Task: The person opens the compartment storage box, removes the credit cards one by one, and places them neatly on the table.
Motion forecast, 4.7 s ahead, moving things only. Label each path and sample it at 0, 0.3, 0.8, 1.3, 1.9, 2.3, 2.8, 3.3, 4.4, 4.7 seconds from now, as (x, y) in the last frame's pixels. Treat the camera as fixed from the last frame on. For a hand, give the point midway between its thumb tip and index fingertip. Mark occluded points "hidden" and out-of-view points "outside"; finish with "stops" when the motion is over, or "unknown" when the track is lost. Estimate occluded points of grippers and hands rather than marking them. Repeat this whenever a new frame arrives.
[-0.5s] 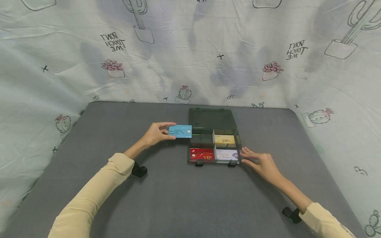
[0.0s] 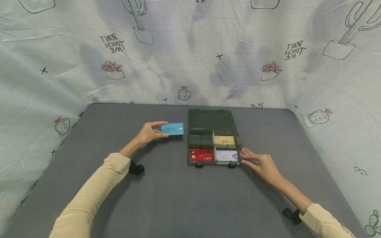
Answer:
blue VIP card: (173, 129) (170, 126) (169, 123) (168, 118) (166, 114) (167, 115) (168, 115) stops
left hand: (165, 130) (164, 128) (163, 123) (161, 118) (159, 115) (161, 115) (163, 115) (165, 115) (162, 113) (160, 112)

